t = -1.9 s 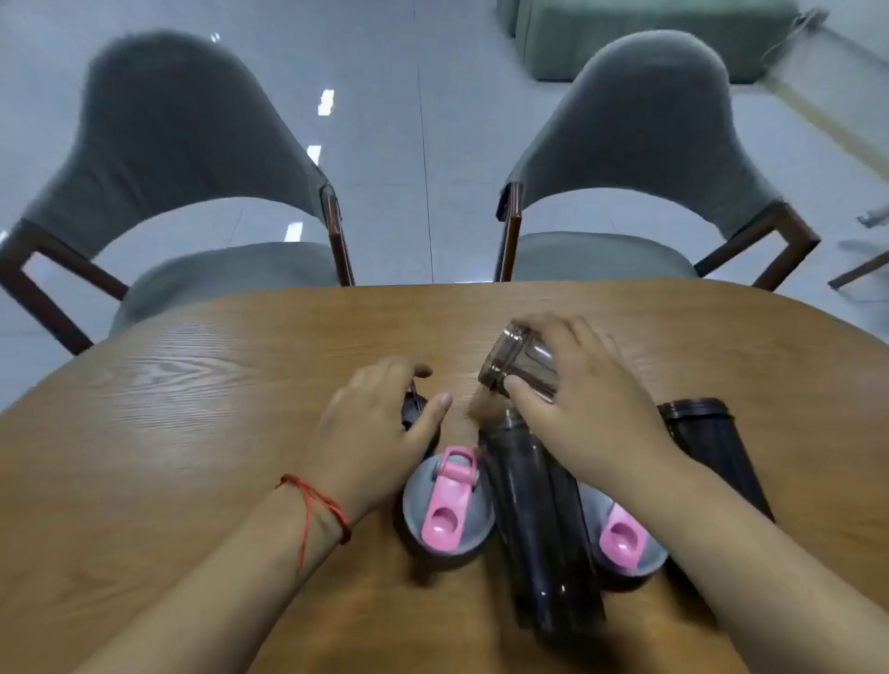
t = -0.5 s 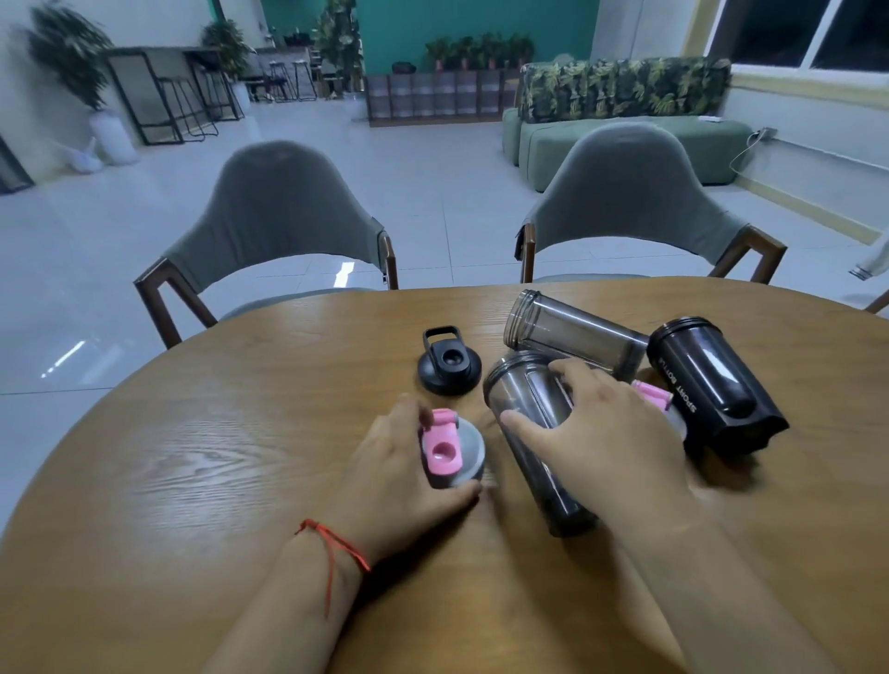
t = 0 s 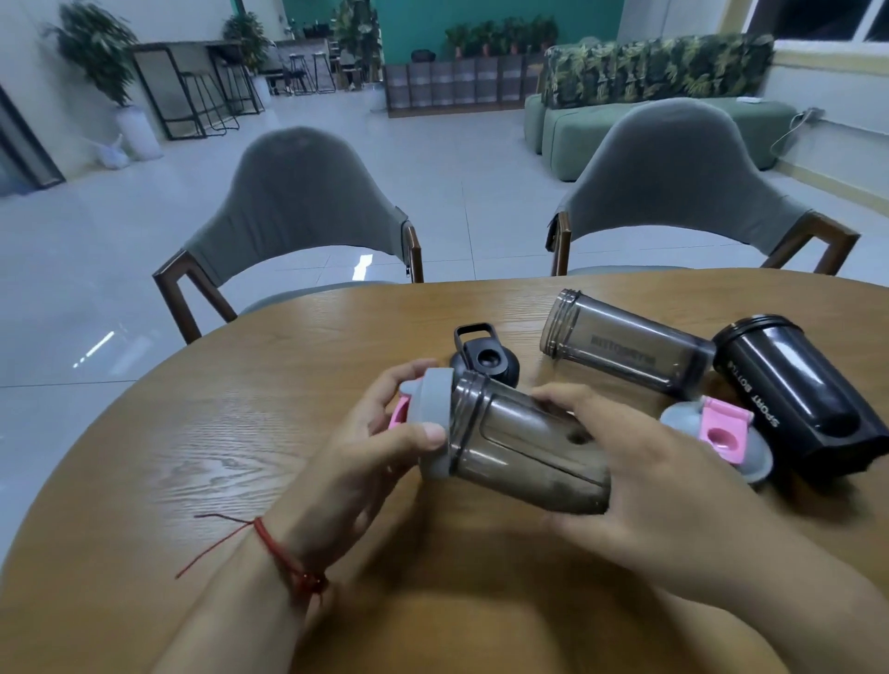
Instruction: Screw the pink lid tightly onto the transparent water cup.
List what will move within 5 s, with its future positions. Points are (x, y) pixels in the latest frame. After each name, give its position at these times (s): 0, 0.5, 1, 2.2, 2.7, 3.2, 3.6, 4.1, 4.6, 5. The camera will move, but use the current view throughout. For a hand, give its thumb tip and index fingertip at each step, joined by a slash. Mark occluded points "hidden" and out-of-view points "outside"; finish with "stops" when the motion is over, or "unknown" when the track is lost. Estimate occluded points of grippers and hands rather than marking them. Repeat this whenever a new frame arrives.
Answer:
transparent shaker cup: (528, 447) (531, 445) (530, 450) (551, 486) (520, 428) (553, 447) (539, 426) (554, 421) (546, 422) (544, 422)
gray lid with pink flip cap: (428, 421) (427, 436) (425, 441) (433, 453) (392, 420) (427, 443) (410, 431) (417, 411) (400, 404) (398, 403)
left hand: (440, 443)/(439, 373) (443, 429)/(447, 387) (445, 430)/(450, 399) (469, 505)/(463, 399) (419, 440)/(412, 363) (469, 498)/(452, 395) (426, 412)/(434, 376) (465, 447)/(427, 354) (430, 376)/(419, 369) (407, 368)/(426, 380)
right hand: (539, 534)/(522, 395) (551, 506)/(523, 395) (550, 505)/(521, 398) (562, 561)/(520, 432) (565, 481)/(558, 374) (583, 405)/(563, 447) (564, 427)/(579, 370) (616, 386)/(580, 380) (582, 422)/(601, 373) (588, 465)/(607, 373)

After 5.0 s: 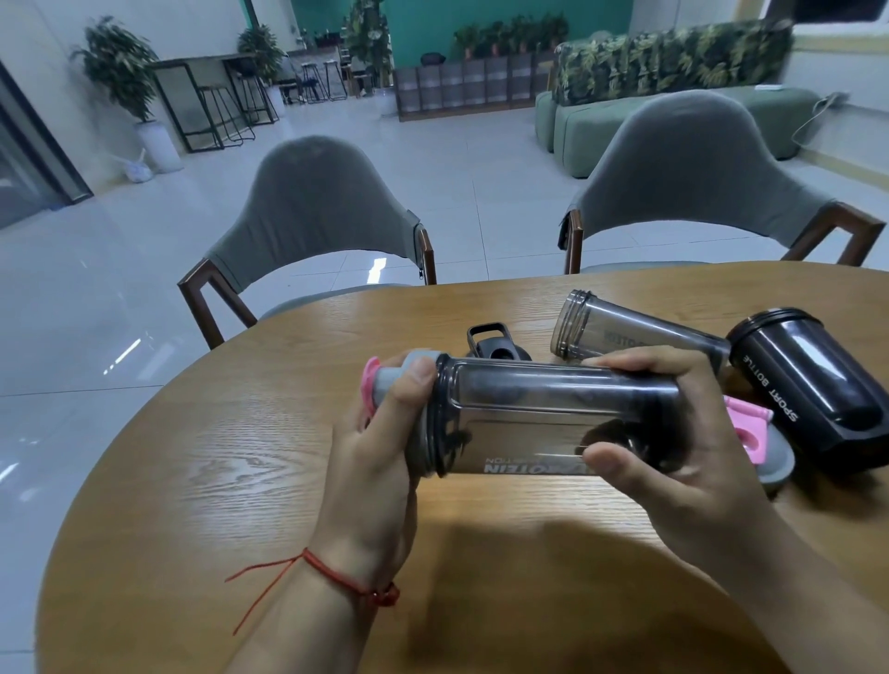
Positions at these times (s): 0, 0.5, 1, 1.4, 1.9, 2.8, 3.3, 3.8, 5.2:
transparent shaker cup: (556, 417) (575, 385) (552, 413) (557, 416) (559, 414) (527, 413) (523, 413) (544, 434) (535, 424)
gray lid with pink flip cap: (413, 400) (406, 410) (415, 402) (417, 403) (417, 403) (398, 402) (401, 412) (420, 416) (407, 417)
left hand: (420, 366)/(440, 378) (391, 353)/(421, 370) (418, 356)/(445, 374) (427, 368)/(436, 365) (426, 373)/(436, 369) (426, 380)/(416, 366) (417, 372)/(423, 378) (460, 418)/(429, 364) (422, 377)/(431, 378)
right hand: (599, 458)/(617, 367) (609, 437)/(649, 357) (603, 455)/(622, 369) (615, 450)/(630, 368) (615, 455)/(630, 370) (566, 448)/(576, 363) (570, 448)/(577, 349) (598, 384)/(570, 446) (583, 418)/(578, 398)

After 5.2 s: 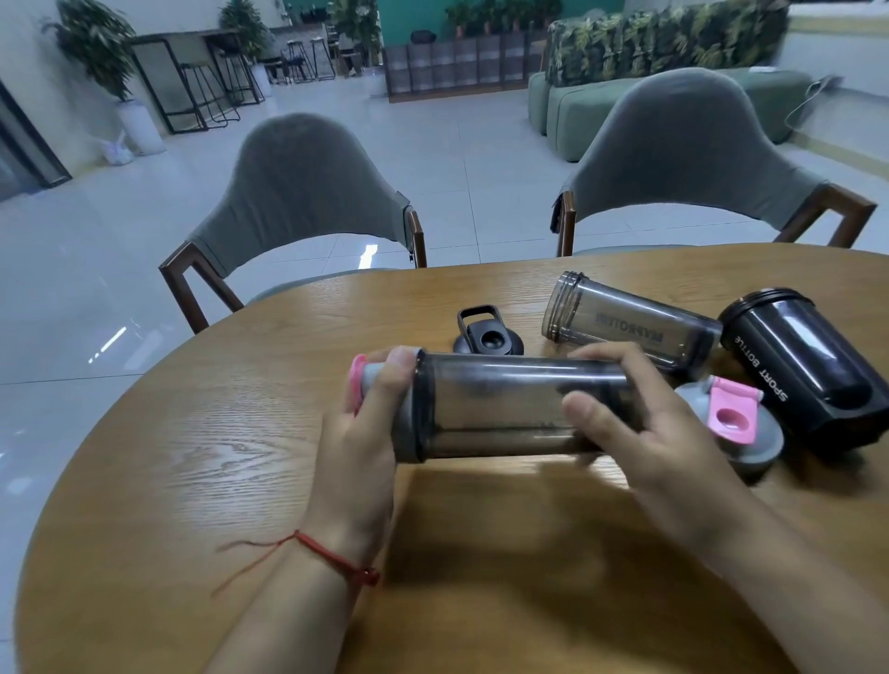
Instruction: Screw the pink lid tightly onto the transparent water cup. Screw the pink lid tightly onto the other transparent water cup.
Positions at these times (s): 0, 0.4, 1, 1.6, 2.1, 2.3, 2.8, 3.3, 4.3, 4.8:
transparent shaker cup: (525, 406) (560, 448) (487, 403) (449, 389) (354, 356) (352, 357) (362, 367) stops
gray lid with pink flip cap: (394, 400) (438, 424) (415, 327) (429, 287) (334, 277) stops
transparent shaker cup: (632, 324) (632, 324) (632, 324) (632, 324) (632, 324) (632, 324) (632, 324) (622, 363) (574, 422) (583, 462)
gray lid with pink flip cap: (731, 422) (731, 422) (731, 422) (731, 422) (731, 422) (731, 422) (650, 438) (516, 495) (499, 473) (509, 513)
left hand: (410, 358)/(420, 361) (474, 431)/(440, 361) (444, 362)/(444, 362) (449, 387)/(404, 326) (382, 379)/(309, 315) (378, 379)/(292, 329) (539, 466)/(536, 415) (541, 516)/(523, 412) (492, 426)/(474, 359) (494, 485)/(480, 372)
right hand: (574, 399)/(570, 379) (585, 385)/(584, 491) (535, 399)/(494, 442) (487, 457)/(484, 381) (537, 439)/(526, 402) (610, 410)/(610, 371) (607, 428)/(609, 365) (626, 370)/(648, 323) (550, 465)/(556, 369) (562, 501)/(545, 387)

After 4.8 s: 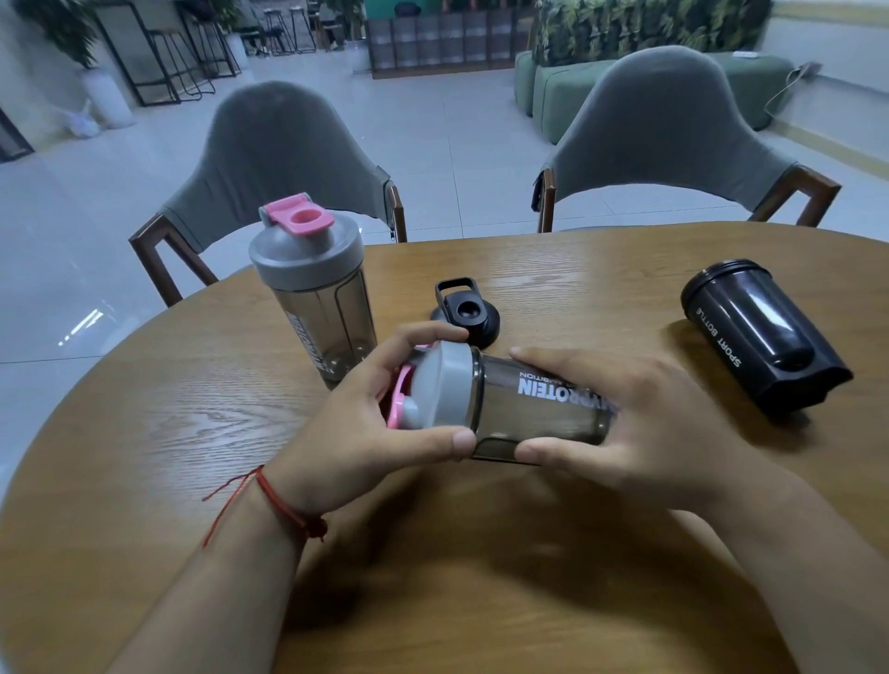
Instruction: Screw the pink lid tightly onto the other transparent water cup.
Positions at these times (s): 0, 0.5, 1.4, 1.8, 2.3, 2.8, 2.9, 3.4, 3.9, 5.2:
transparent shaker cup: (543, 410) (539, 397) (545, 410) (568, 430) (536, 379) (539, 369) (549, 377) (553, 367) (550, 361) (551, 376)
gray lid with pink flip cap: (438, 396) (435, 386) (442, 396) (462, 413) (418, 370) (436, 376) (452, 377) (455, 362) (431, 352) (446, 370)
left hand: (463, 440)/(452, 334) (451, 401)/(445, 331) (463, 447)/(452, 339) (474, 466)/(470, 356) (432, 420)/(422, 324) (429, 370)/(441, 326) (452, 403)/(445, 320) (464, 375)/(448, 330) (443, 369)/(425, 322) (475, 413)/(445, 339)
right hand: (526, 452)/(515, 349) (518, 445)/(522, 343) (533, 458)/(514, 358) (553, 431)/(522, 354) (573, 399)/(566, 335) (586, 337)/(569, 341) (596, 322)/(576, 349) (618, 313)/(586, 343) (618, 308)/(598, 340) (601, 321)/(580, 358)

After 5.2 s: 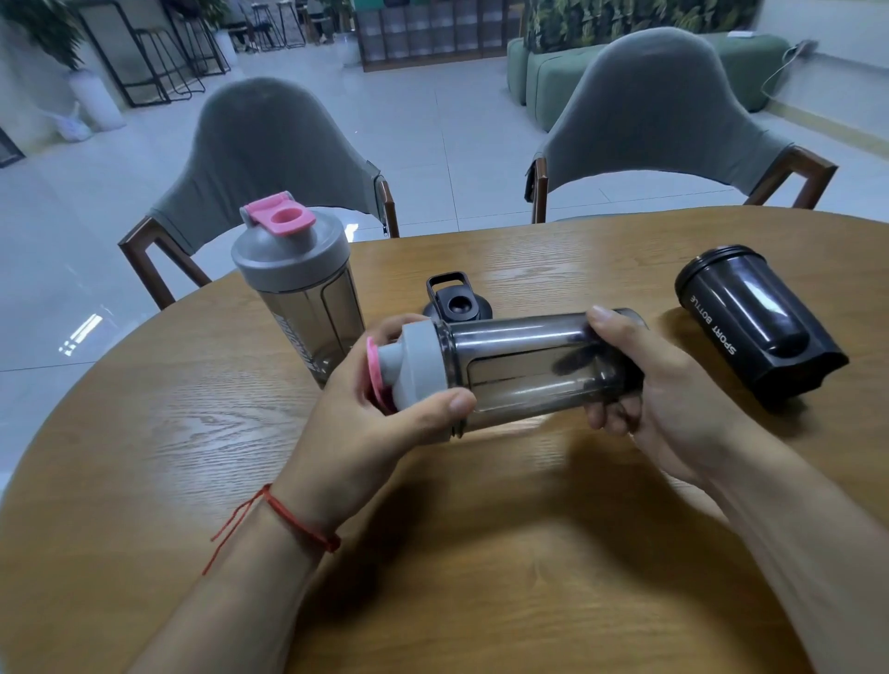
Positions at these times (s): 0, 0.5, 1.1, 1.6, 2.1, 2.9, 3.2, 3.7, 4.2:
transparent shaker cup: (542, 370) (519, 376) (519, 383) (507, 382) (516, 369) (514, 367) (522, 372) (533, 363) (532, 367)
gray lid with pink flip cap: (413, 374) (394, 386) (393, 380) (378, 378) (397, 369) (399, 372) (394, 386) (393, 377) (395, 376)
left hand: (464, 411)/(434, 335) (405, 321)/(446, 356) (396, 335)/(409, 339) (373, 331)/(392, 339) (373, 315)/(407, 323) (356, 308)/(413, 355) (360, 320)/(415, 355) (349, 308)/(409, 353) (353, 309)/(408, 351)
right hand: (590, 313)/(572, 351) (554, 359)/(553, 301) (549, 340)/(527, 365) (547, 334)/(528, 361) (578, 316)/(541, 371) (583, 315)/(554, 358) (586, 344)/(571, 343) (615, 369)/(594, 310) (597, 374)/(576, 319)

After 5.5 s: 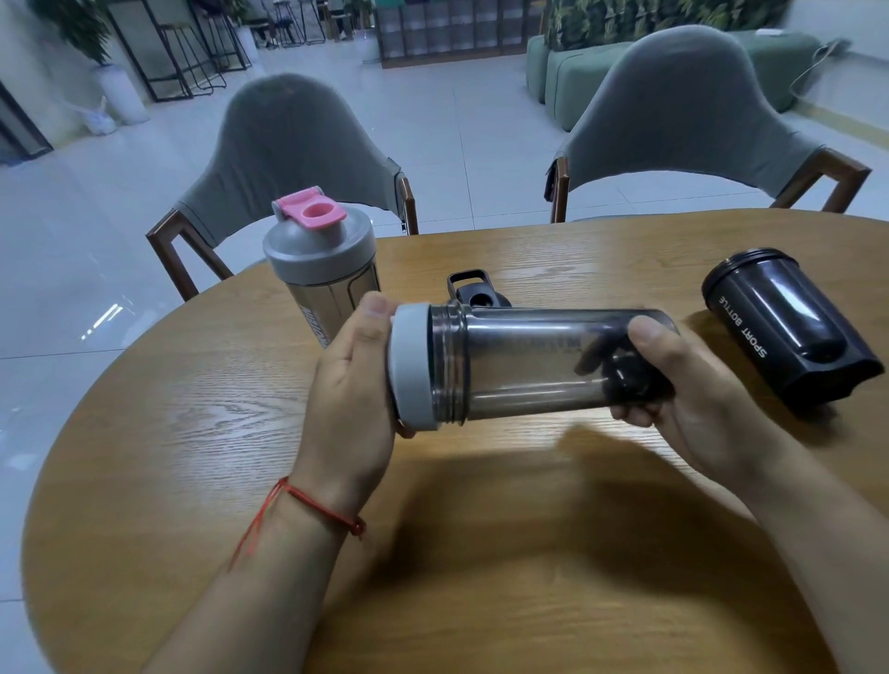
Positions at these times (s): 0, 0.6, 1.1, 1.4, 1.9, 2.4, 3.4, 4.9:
transparent shaker cup: (553, 363) (552, 369) (551, 368) (550, 370) (558, 374) (548, 372) (537, 371) (522, 375)
gray lid with pink flip cap: (410, 367) (429, 373) (422, 370) (423, 371) (435, 376) (425, 373) (407, 374) (401, 383)
left hand: (377, 304)/(426, 331) (383, 313)/(425, 325) (379, 306)/(423, 341) (382, 307)/(426, 336) (420, 316)/(443, 325) (426, 316)/(430, 334) (410, 320)/(422, 342) (390, 313)/(408, 363)
right hand: (623, 333)/(589, 350) (625, 320)/(583, 349) (626, 326)/(585, 360) (626, 323)/(582, 351) (624, 317)/(581, 370) (633, 316)/(582, 353) (560, 379)/(572, 320) (584, 341)/(565, 344)

